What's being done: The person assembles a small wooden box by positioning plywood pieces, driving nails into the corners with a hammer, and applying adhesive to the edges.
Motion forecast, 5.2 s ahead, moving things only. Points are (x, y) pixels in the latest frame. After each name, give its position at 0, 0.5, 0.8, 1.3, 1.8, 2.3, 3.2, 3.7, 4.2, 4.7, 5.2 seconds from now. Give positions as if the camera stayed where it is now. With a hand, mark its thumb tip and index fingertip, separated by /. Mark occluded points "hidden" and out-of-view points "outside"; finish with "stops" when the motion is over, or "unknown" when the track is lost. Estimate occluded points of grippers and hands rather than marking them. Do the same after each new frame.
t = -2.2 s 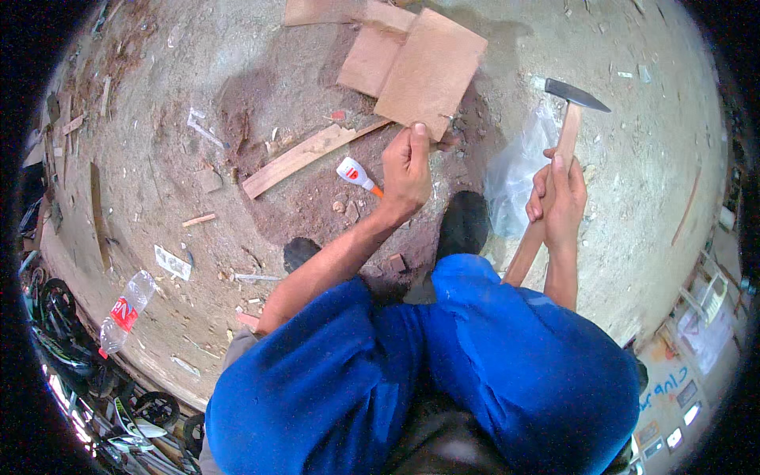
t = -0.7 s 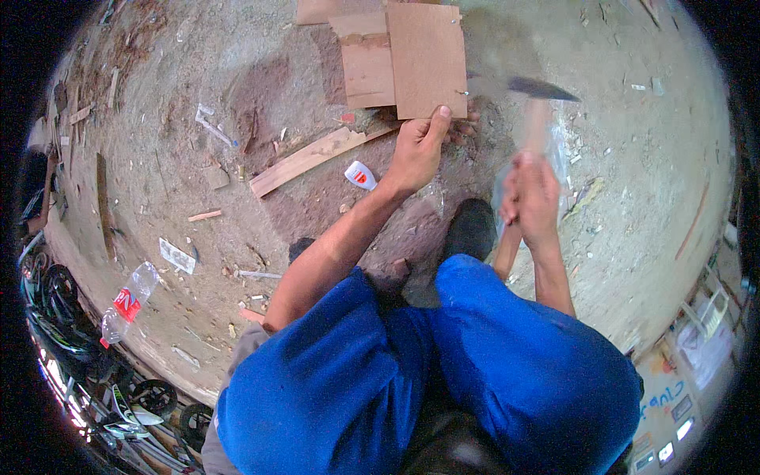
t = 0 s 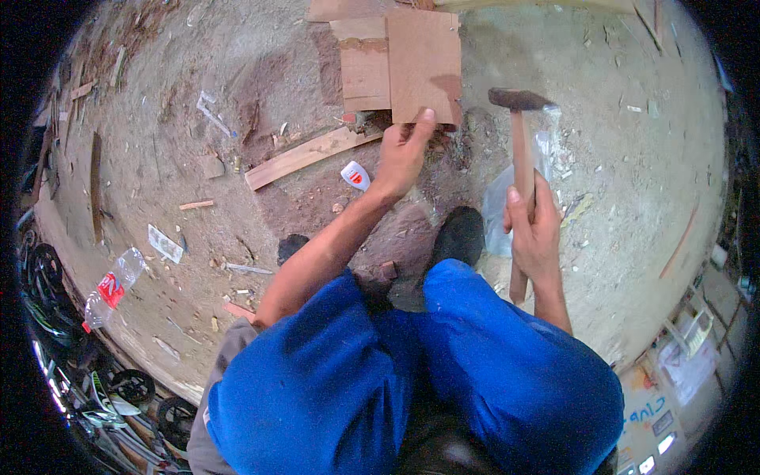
wooden-handled hammer: (522, 154) (497, 155) (568, 203) (545, 150) (500, 160) (584, 179) (512, 150) (527, 165) stops
small plywood box: (407, 69) (413, 67) (427, 70) (425, 71) (438, 76) (437, 81) (427, 75) (423, 74) (372, 82) (347, 76) (347, 78)
small white glue bottle: (355, 176) (355, 176) (355, 176) (355, 176) (355, 176) (355, 176) (355, 176) (355, 176) (355, 176) (351, 187) (391, 192)
orange glue cap: (379, 202) (379, 202) (379, 202) (379, 202) (379, 202) (379, 202) (379, 202) (379, 202) (383, 211) (386, 220) (390, 229)
left hand: (426, 109)/(447, 123) (405, 76)/(369, 31) (413, 72)/(399, 25) (406, 74)/(393, 26) (418, 71)/(406, 23) (420, 71)/(414, 23) (407, 74)/(393, 34) (393, 64)/(427, 37) (342, 99)/(333, 71) (318, 99)/(299, 72) (305, 98)/(326, 78)
right hand: (513, 192)/(518, 169) (493, 184)/(496, 179) (528, 212)/(526, 201) (520, 183)/(515, 182) (490, 183)/(500, 199) (525, 187)/(516, 204) (497, 171)/(505, 190) (525, 180)/(542, 167) (368, 212)/(371, 180) (355, 197)/(367, 170) (387, 203)/(383, 162)

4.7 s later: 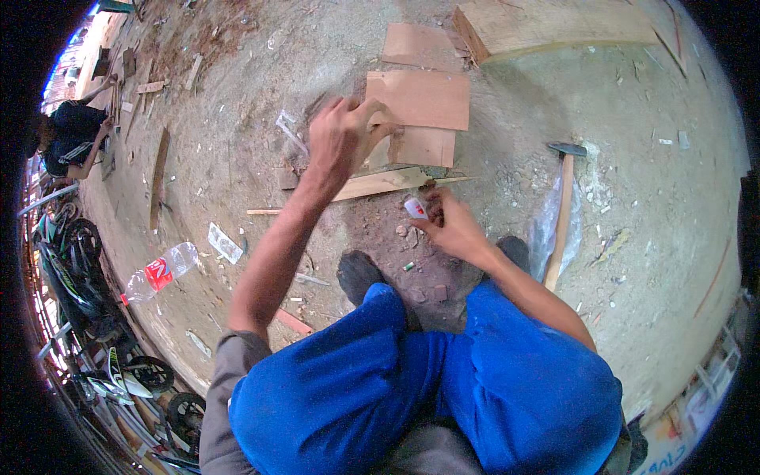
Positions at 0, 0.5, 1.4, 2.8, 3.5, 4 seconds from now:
small white glue bottle: (416, 210) (454, 214) (473, 168) (437, 153) (372, 150) (355, 154)
orange glue cap: (446, 242) (449, 250) hidden (335, 121) stops
left hand: (392, 130)/(377, 105) (381, 129)/(400, 113) (387, 160)/(390, 151) (333, 112)/(350, 113) (337, 101)/(357, 105) (348, 93)/(371, 109)
right hand: (416, 222)/(428, 199) (446, 227)/(444, 191) (484, 180)/(483, 163) (455, 165)/(472, 154) (405, 152)/(417, 138) (397, 156)/(396, 143)

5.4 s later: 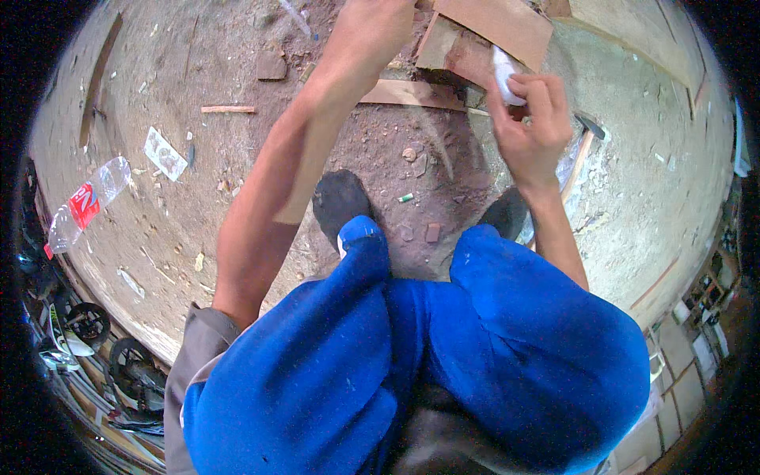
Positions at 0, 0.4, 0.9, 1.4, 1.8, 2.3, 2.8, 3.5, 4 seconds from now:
small plywood box: (481, 38) (485, 33) (490, 20) (488, 22) (480, 18) stops
small white glue bottle: (507, 76) (497, 64) (488, 53) (554, 72) (539, 66) (527, 63) (537, 65) (558, 52) (552, 57)
orange glue cap: hidden outside outside outside outside (527, 77) (524, 48) (517, 37) (520, 57)
left hand: outside outside outside outside outside (528, 64)/(523, 72) (512, 33)/(536, 65) (503, 20)/(531, 44) (527, 43)/(511, 50)
right hand: (492, 85)/(512, 85) (483, 73)/(503, 75) (474, 61)/(493, 61) (572, 79)/(561, 77) (557, 66)/(538, 66) (546, 65)/(528, 65) (549, 66)/(531, 62) (556, 52)/(560, 52) (557, 56)/(553, 54)

